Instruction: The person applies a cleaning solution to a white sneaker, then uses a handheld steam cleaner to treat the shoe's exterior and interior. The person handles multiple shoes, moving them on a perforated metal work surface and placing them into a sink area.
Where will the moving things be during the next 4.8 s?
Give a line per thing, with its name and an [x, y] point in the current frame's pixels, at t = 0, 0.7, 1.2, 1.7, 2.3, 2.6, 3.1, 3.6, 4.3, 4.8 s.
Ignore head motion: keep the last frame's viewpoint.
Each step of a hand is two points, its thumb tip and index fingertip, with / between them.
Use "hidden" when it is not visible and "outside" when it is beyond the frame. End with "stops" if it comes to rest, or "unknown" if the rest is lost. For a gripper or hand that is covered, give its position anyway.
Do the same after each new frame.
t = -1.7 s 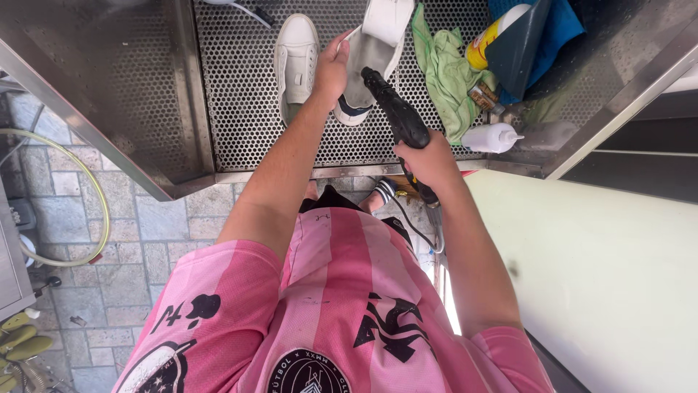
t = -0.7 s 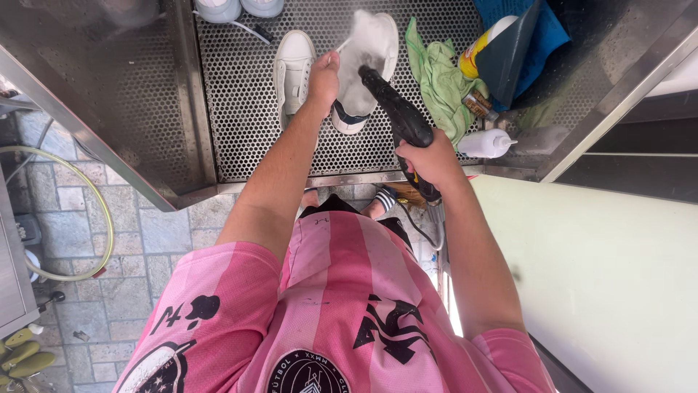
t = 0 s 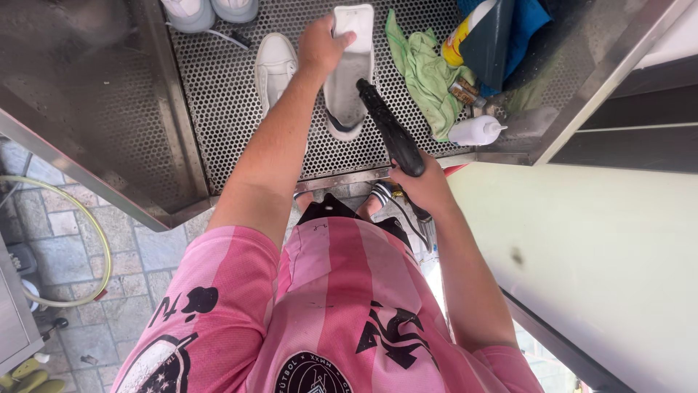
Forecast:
white sneaker with navy heel: [349, 76] [358, 89] [357, 91] [358, 88] [359, 90] [361, 93] [360, 97] [361, 96] [360, 98] [369, 97]
black steam cleaner spray gun: [396, 136] [408, 152] [405, 143] [410, 144] [415, 148] [411, 147] [406, 140] [404, 138] [419, 142] [439, 146]
left hand: [353, 35]/[344, 24] [316, 25]/[335, 28] [306, 27]/[336, 26] [303, 23]/[329, 33] [344, 44]/[336, 34] [349, 47]/[351, 34] [353, 66]/[345, 44] [355, 67]/[350, 47] [352, 52]/[353, 47] [364, 118]/[372, 123]
right hand: [392, 173]/[397, 161] [402, 187]/[407, 182] [400, 181]/[403, 176] [403, 182]/[406, 177] [410, 189]/[416, 177] [408, 186]/[412, 175] [404, 177]/[407, 167] [402, 175]/[404, 166] [414, 179]/[419, 167] [432, 178]/[436, 166]

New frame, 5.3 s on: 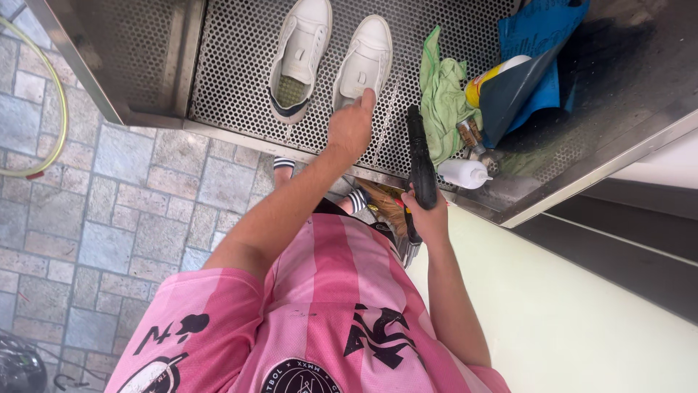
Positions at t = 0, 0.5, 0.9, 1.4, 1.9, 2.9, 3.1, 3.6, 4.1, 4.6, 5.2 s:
white sneaker with navy heel: [363, 74] [331, 112] [332, 126] [336, 126] [342, 111] [395, 92] [374, 88] [351, 88] [371, 89] [353, 111] [349, 117]
black steam cleaner spray gun: [422, 169] [435, 158] [432, 129] [433, 124] [430, 120] [433, 133] stops
left hand: [360, 118]/[364, 101] [301, 132]/[303, 129] [329, 124]/[311, 117] [339, 121]/[347, 109] [322, 114]/[329, 103] [368, 95]/[380, 82] [346, 96]/[356, 77] [319, 119]/[326, 105] [321, 151]/[303, 106] [307, 165]/[294, 115] [293, 131]/[292, 104]
right hand: [405, 197]/[412, 186] [417, 182]/[427, 179] [419, 141]/[424, 143] [419, 135]/[427, 138] [416, 131]/[425, 134] [412, 112]/[442, 88] [392, 101]/[413, 77] [371, 98]/[385, 76] [405, 97]/[428, 76] [420, 95]/[413, 85] [410, 88]/[402, 72]

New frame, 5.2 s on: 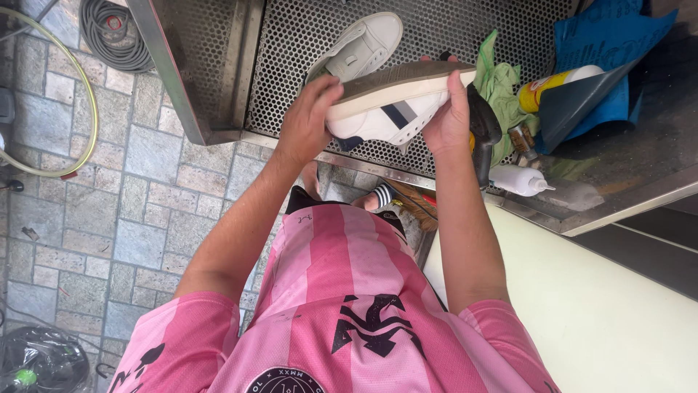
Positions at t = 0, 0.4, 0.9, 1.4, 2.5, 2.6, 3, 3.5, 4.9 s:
white sneaker with navy heel: [395, 104] [408, 81] [434, 54] [437, 57] [363, 75] [372, 76] [372, 124] [355, 203] [326, 94]
white sneaker with navy heel: [358, 50] [358, 50] [358, 50] [358, 50] [365, 62] [378, 68] [264, 125] [219, 169] [310, 39]
left hand: [336, 118]/[340, 90] [340, 107]/[330, 39] [379, 298]/[467, 325] [379, 304]/[480, 335] [355, 152]/[351, 134] [333, 176]/[332, 161] [203, 216]/[205, 209] [123, 197]/[128, 199] [179, 11]/[163, 1]
right hand: [460, 74]/[449, 58] [487, 67]/[473, 43] [510, 63]/[478, 35] [515, 68]/[486, 39] [378, 113]/[403, 98] [389, 104]/[406, 94] [394, 137]/[397, 131] [384, 220]/[390, 206] [359, 100]/[358, 94]

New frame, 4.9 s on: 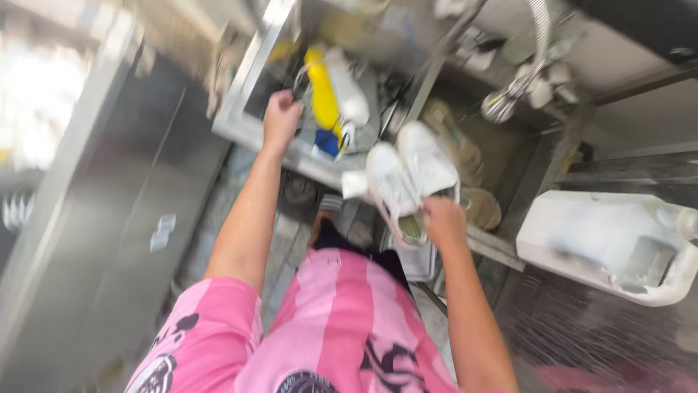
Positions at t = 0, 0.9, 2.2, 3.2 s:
white sneaker with navy heel: [394, 194] [390, 244] [377, 239] [394, 261]
white sneaker with navy heel: [430, 169] [434, 212] [425, 197] [462, 250]
bunch of insoles and white laces: [332, 96] [320, 146] [329, 131] [470, 152]
left hand: [296, 106]/[285, 96] [335, 152]/[299, 141] [347, 123]/[327, 121] [480, 171]/[484, 147]
right hand: [421, 206]/[421, 200] [432, 255]/[427, 244] [416, 254]/[412, 242] [419, 264]/[412, 257]

